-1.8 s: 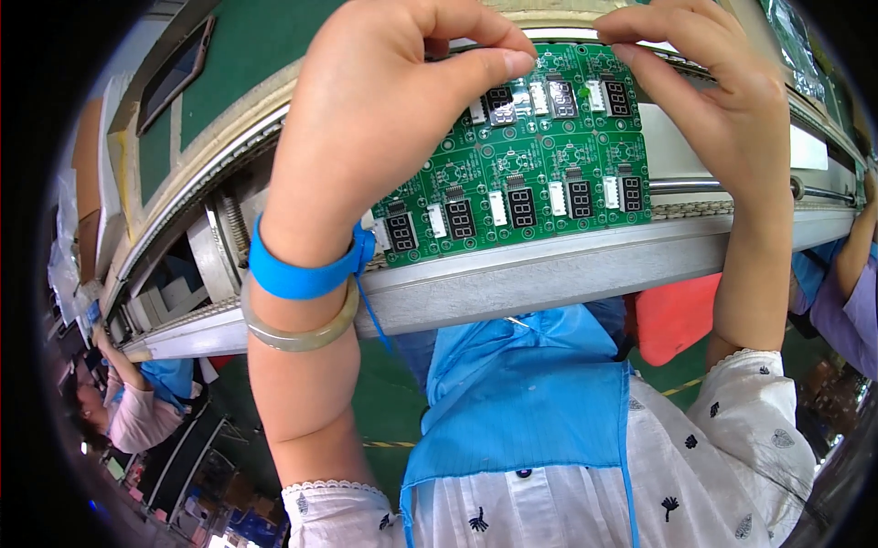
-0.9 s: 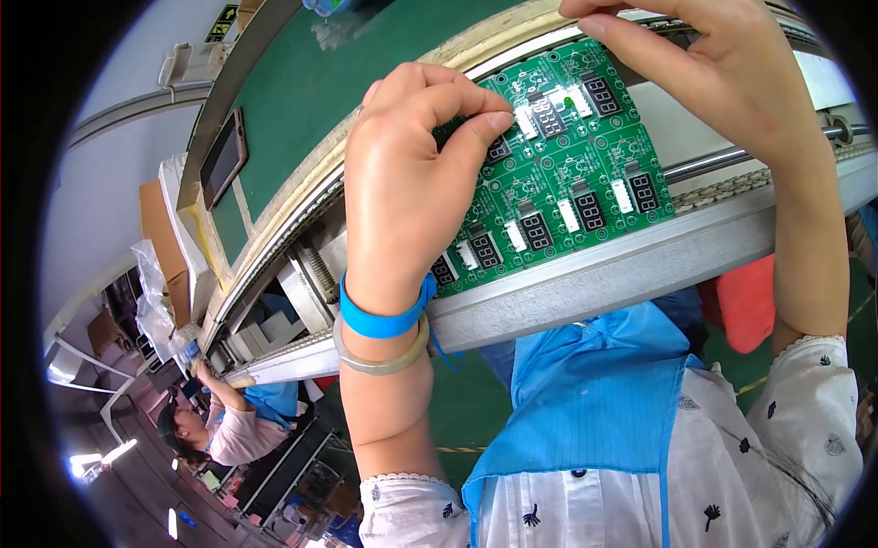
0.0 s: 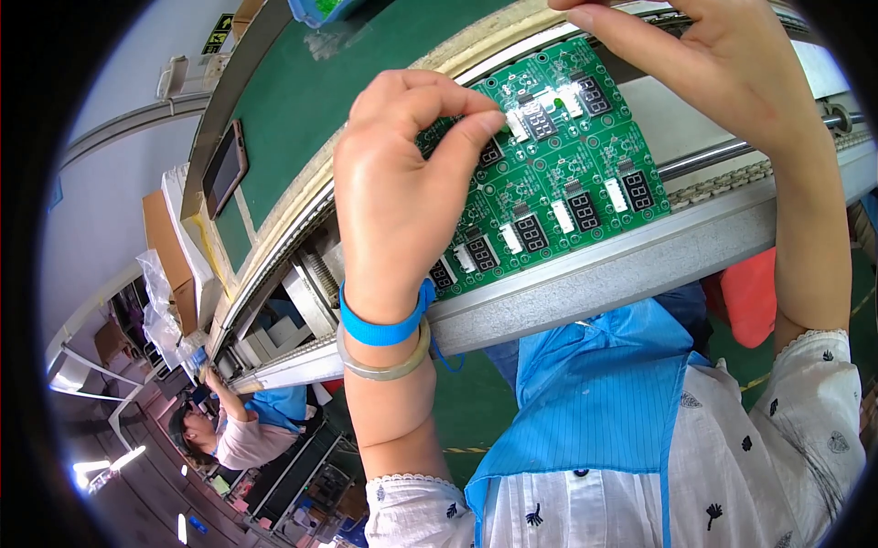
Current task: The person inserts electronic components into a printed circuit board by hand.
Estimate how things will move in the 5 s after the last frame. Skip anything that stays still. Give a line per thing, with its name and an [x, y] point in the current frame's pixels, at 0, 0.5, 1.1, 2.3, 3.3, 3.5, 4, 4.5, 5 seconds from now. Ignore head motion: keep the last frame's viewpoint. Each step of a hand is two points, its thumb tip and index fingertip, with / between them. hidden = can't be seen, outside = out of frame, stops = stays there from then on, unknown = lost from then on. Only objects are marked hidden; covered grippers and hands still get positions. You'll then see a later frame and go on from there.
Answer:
small green LED: hidden hidden hidden outside [612, 68] [609, 77] stops
small green LED: hidden hidden hidden hidden [369, 122] [370, 123] [379, 117] [368, 114] [363, 147]
left hand: [475, 121]/[471, 108] outside outside outside [357, 136]/[347, 112] [359, 137]/[351, 112] [366, 135]/[363, 107] [353, 137]/[349, 108] [354, 157]/[356, 130]
right hand: [593, 18]/outside outside outside outside [635, 67]/[604, 44] [633, 68]/[587, 41] [635, 71]/[571, 29] outside outside

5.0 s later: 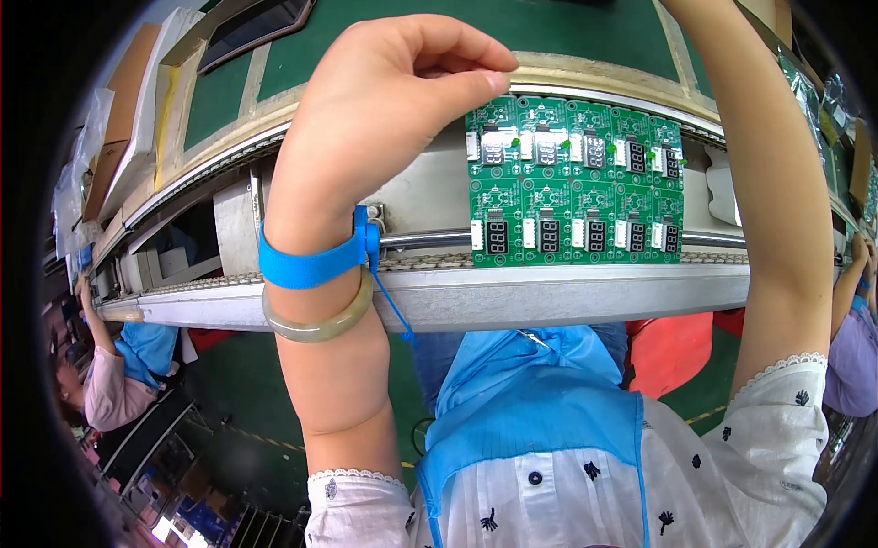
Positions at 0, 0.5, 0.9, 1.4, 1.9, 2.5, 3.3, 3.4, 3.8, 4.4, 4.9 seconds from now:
small green LED: [509, 78] [522, 122] [515, 140] [525, 137] [529, 144] [520, 148] [527, 142] [522, 138] [518, 132] [523, 146] [527, 128]
small green LED: hidden hidden [626, 65] [647, 93] hidden hidden hidden hidden hidden [636, 94] [597, 142]
left hand: [503, 79]/[507, 61] [501, 122]/[504, 108] [491, 135]/[495, 123] [495, 137]/[500, 122] [499, 140]/[494, 126] [492, 136]/[491, 121] [502, 143]/[499, 131] [501, 142]/[497, 131] [491, 134]/[487, 119] [503, 147]/[500, 136] [514, 89]/[494, 83]
right hand: outside outside [638, 67]/[624, 52] [688, 123]/[676, 101] [649, 89]/[636, 67] [656, 74]/[642, 55] [668, 74]/[655, 57] [665, 73]/[651, 57] [661, 72]/[648, 53] [662, 109]/[650, 88] [620, 148]/[601, 128]

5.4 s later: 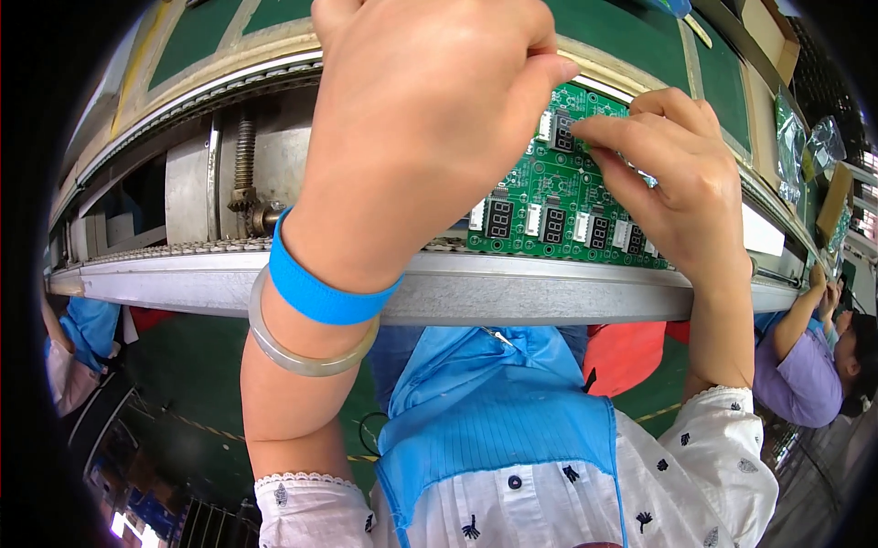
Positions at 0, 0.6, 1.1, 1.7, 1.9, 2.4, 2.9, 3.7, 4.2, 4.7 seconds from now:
small green LED: [582, 141] [579, 142] [583, 141] [585, 134] [583, 136] [636, 143] [636, 143] [636, 143] [636, 143] hidden
left hand: [554, 65]/[537, 57] [546, 69]/[523, 66] [547, 67]/[523, 64] [548, 68]/[524, 68] [543, 72]/[521, 68] [531, 50]/[510, 40] outside outside outside outside
right hand: [611, 156]/[590, 129] [611, 158]/[588, 131] [613, 157]/[588, 126] [613, 147]/[586, 116] [610, 145]/[585, 116] outside outside outside [725, 105]/[713, 83] [720, 106]/[707, 86]

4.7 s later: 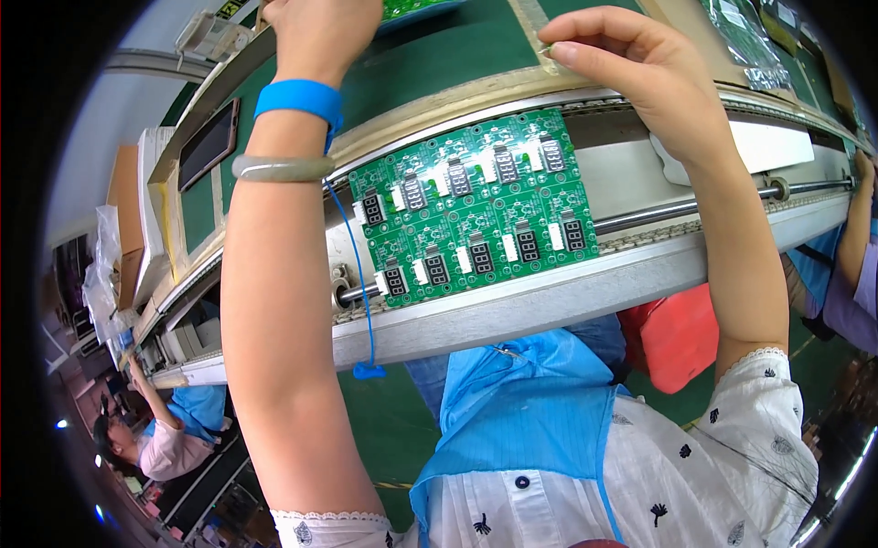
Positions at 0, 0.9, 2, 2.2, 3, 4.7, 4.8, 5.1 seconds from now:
small green LED: [546, 52] [541, 81] [534, 150] hidden hidden [531, 150] stops
small green LED: hidden [425, 109] [400, 122] [407, 121] [376, 132] [427, 104] stops
left hand: outside [413, 118]/[415, 99] [392, 131]/[385, 115] [400, 128]/[394, 113] [364, 132]/[363, 121] [409, 122]/[407, 101] [407, 123]/[404, 103] [414, 113]/[412, 102]
right hand: [558, 49]/[539, 37] [559, 83]/[544, 71] [553, 153]/[530, 144] [554, 154]/[533, 144] [526, 158]/[496, 154] [543, 146]/[533, 133] stops

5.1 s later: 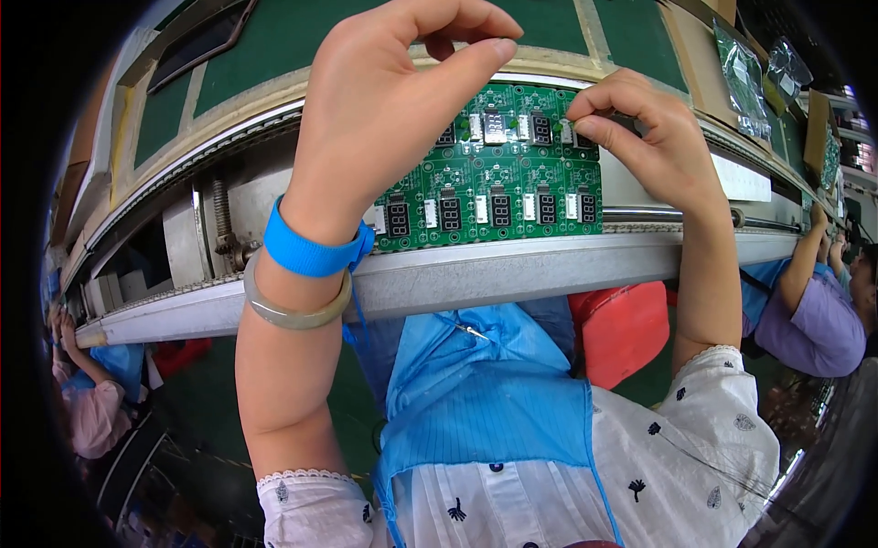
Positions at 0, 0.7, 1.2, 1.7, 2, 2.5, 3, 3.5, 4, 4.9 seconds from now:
small green LED: [516, 44] [526, 46] [520, 59] [511, 75] [520, 104] [516, 126] [512, 134] stops
left hand: [506, 46]/[500, 37] [518, 48]/[513, 41] [514, 58]/[511, 54] [495, 87]/[495, 67] [495, 104]/[496, 92] [488, 128]/[491, 122] [489, 131]/[488, 124] [491, 128]/[490, 122] stops
right hand: [580, 127]/[574, 111] [573, 138]/[574, 127] [587, 122]/[589, 111] [612, 91]/[611, 79] [617, 89]/[616, 77] [657, 119]/[653, 101] [641, 106]/[636, 92] [634, 99]/[630, 89] stops

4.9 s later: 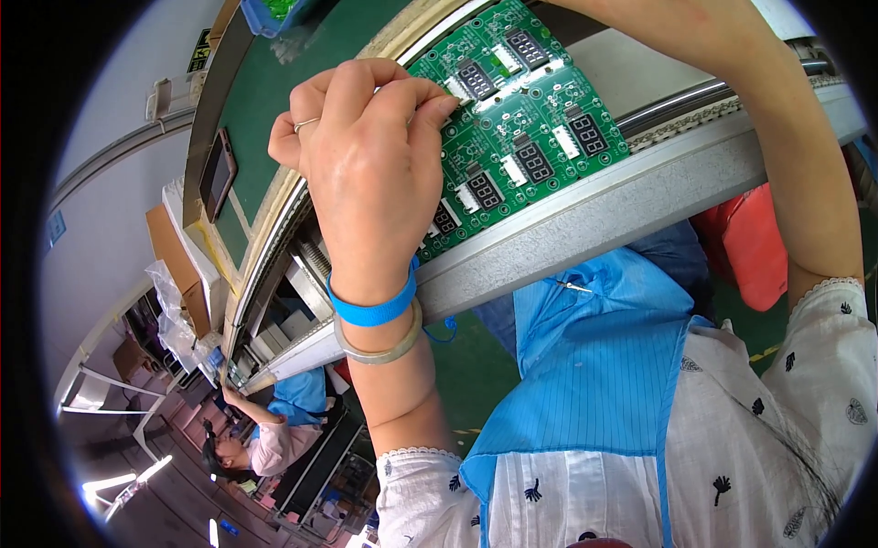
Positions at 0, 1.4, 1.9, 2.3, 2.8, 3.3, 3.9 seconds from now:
small green LED: hidden hidden hidden hidden outside [464, 21] [494, 55]
left hand: [440, 101]/[428, 102] [359, 74]/[349, 74] outside outside [260, 11]/[270, 8] [299, 134]/[302, 99] [304, 146]/[298, 120]
right hand: outside outside outside outside outside [567, 7]/outside [579, 34]/[575, 22]

